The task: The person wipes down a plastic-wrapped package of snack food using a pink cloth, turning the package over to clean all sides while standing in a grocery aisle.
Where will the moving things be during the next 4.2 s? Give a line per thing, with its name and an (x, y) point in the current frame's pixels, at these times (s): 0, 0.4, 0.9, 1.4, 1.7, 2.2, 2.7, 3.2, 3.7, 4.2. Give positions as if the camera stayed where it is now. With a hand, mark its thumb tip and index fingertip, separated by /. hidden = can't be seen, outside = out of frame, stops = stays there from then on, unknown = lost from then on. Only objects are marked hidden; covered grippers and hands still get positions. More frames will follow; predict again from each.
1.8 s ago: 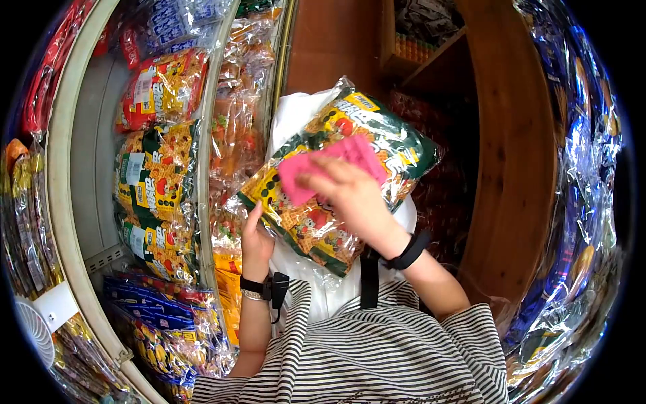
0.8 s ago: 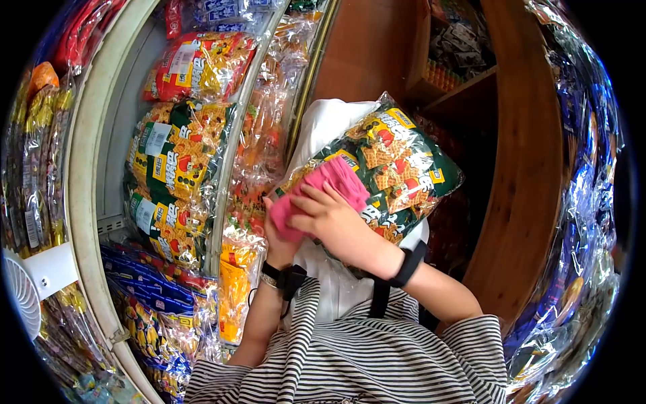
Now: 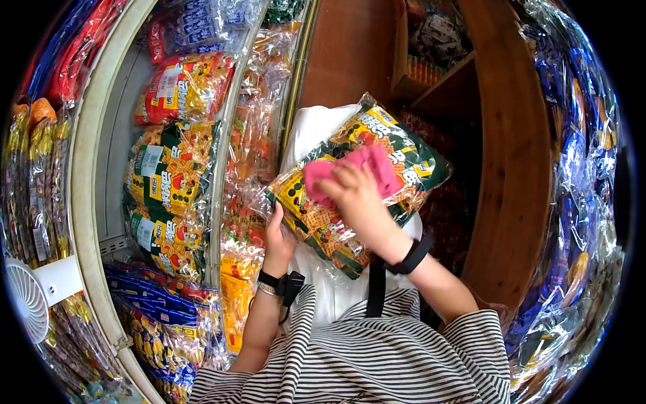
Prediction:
pink cloth: (351, 175) (353, 232) (344, 248) (373, 195) (383, 146) (353, 143) (386, 118) (403, 157) (395, 203) (430, 163)
left hand: (277, 200)/(290, 189) (273, 198)/(291, 187) (270, 195)/(292, 184) (281, 200)/(296, 188) (293, 208)/(300, 196) (297, 211)/(302, 202) (298, 220)/(299, 208) (296, 213)/(308, 209) (293, 213)/(304, 204) (301, 214)/(310, 203)
right hand: (339, 194)/(324, 182) (359, 269)/(347, 266) (347, 283)/(337, 280) (363, 221)/(351, 208) (383, 154)/(371, 139) (348, 147)/(332, 136) (390, 126)/(381, 115) (403, 168)/(393, 143) (396, 218)/(382, 189) (439, 183)/(435, 158)

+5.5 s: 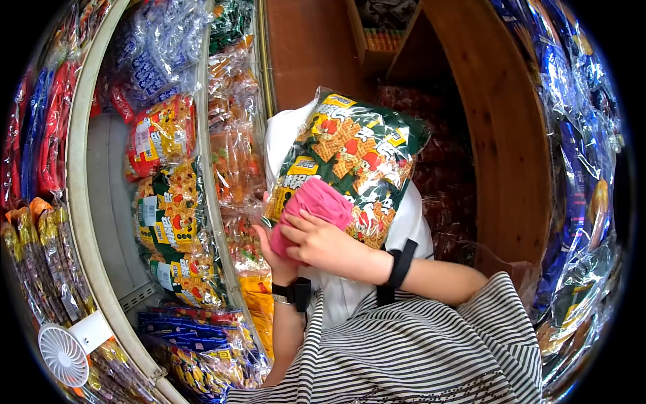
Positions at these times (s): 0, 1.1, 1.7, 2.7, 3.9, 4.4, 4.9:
pink cloth: (311, 214) (380, 248) (373, 192) (406, 133) (431, 160) (406, 141) (406, 144)
green and yellow snack multipack: (346, 174) (350, 181) (343, 180) (347, 178) (296, 219) (168, 292) (174, 287)
left hand: (253, 224)/(271, 202) (293, 227)/(300, 210) (289, 215)/(301, 202) (295, 221)/(307, 210) (290, 238)/(288, 217) (202, 314)/(200, 300) (199, 307)/(208, 290)
right hand: (303, 254)/(294, 245) (391, 266)/(374, 262) (383, 209)/(368, 193) (418, 143)/(406, 120) (444, 159)/(432, 130) (427, 132)/(417, 108) (425, 135)/(411, 112)

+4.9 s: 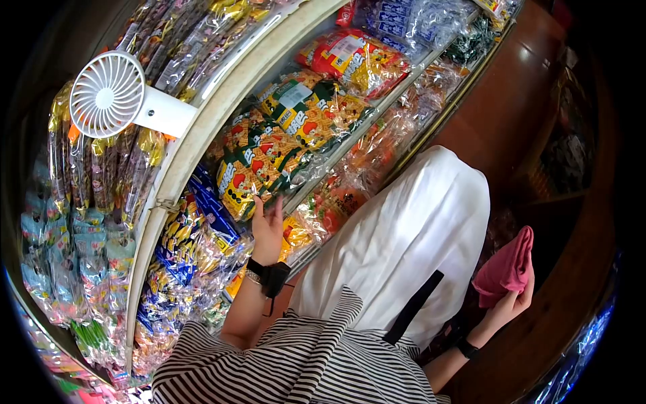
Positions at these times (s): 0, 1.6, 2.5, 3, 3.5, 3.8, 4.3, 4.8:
pink cloth: (506, 268) hidden (448, 271) (432, 239) (398, 240) (347, 214) (339, 203) (424, 244)
green and yellow snack multipack: hidden outside outside hidden hidden (572, 197) (450, 236) (467, 232)

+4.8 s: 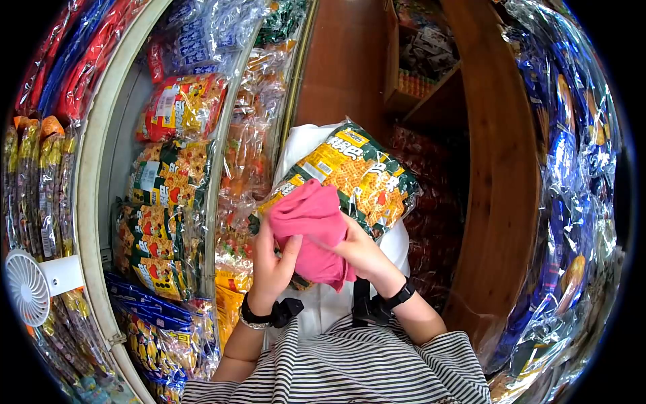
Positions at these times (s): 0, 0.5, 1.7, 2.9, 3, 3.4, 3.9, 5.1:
pink cloth: (311, 232) (383, 134) (319, 193) (308, 193) (329, 164) (287, 204) (297, 225) (358, 257)
green and yellow snack multipack: (343, 192) (322, 203) (352, 199) (344, 201) stops
left hand: (294, 229)/(289, 207) (241, 221)/(252, 211) (267, 220)/(286, 208) (256, 209)/(284, 193) (254, 209)/(283, 190) (252, 217)/(279, 201) (254, 207)/(279, 188) (250, 212)/(271, 189)
right hand: (313, 240)/(313, 199) (389, 157)/(390, 134) (318, 204)/(307, 195) (326, 196)/(308, 188) (339, 166)/(323, 155) (290, 213)/(273, 206) (293, 247)/(279, 242) (367, 275)/(341, 272)

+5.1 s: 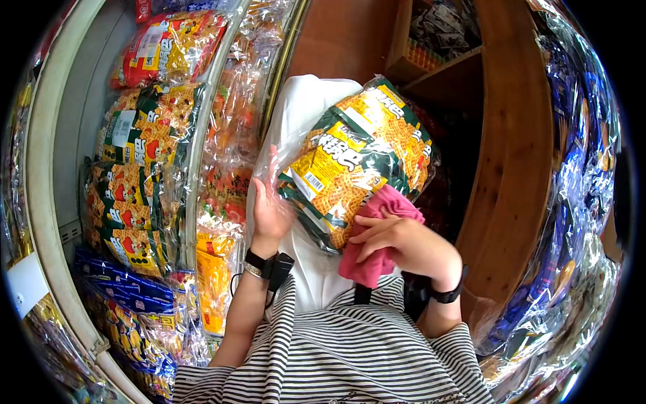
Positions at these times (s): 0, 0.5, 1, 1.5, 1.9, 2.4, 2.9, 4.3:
pink cloth: (378, 232) (334, 189) (389, 129) (397, 94) (365, 125) (407, 121) (405, 166) (397, 195)
green and yellow snack multipack: (358, 164) (369, 163) (362, 168) (355, 171) (356, 172) (361, 189) (362, 186) (348, 173)
left hand: (249, 171)/(273, 144) (301, 196)/(302, 172) (306, 196)/(300, 167) (296, 206)/(294, 185) (293, 207)/(288, 183) (297, 213)/(288, 177) (296, 213)/(289, 178) (277, 201)/(282, 188)
right hand: (386, 253)/(360, 248) (328, 214)/(298, 201) (385, 137)/(371, 120) (400, 103)/(390, 90) (352, 131)/(333, 123) (422, 131)/(408, 106) (406, 175)/(398, 152) (391, 209)/(382, 186)

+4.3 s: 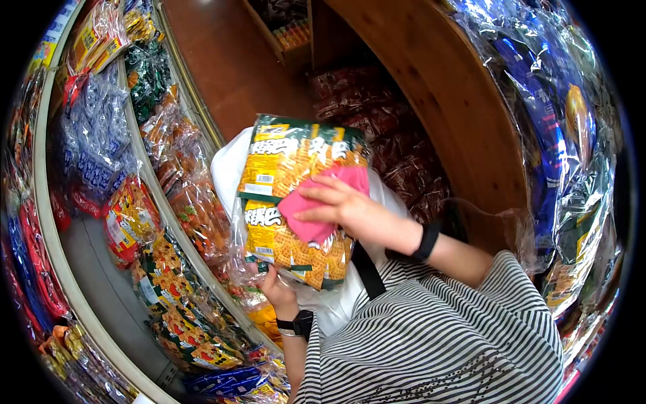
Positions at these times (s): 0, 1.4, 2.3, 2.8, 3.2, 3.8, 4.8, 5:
pink cloth: (323, 202) (299, 128) (232, 185) (283, 232) (300, 211) (334, 205) (316, 232) (299, 157)
green and yellow snack multipack: (303, 197) (287, 187) (282, 188) (283, 182) (282, 185) (279, 187) (273, 179) (276, 188)
left hand: (268, 263)/(266, 250) (249, 258)/(258, 239) (243, 260)/(253, 242) (243, 258)/(253, 234) (238, 262)/(245, 237) (272, 254)/(259, 238) (266, 254)/(251, 239) (267, 255)/(253, 241)
right hand: (330, 216)/(301, 210) (326, 136)/(298, 114) (237, 185)/(216, 182) (287, 262)/(282, 259) (307, 240)/(300, 238) (337, 209)/(329, 208) (323, 265)/(307, 259) (295, 186)/(278, 175)

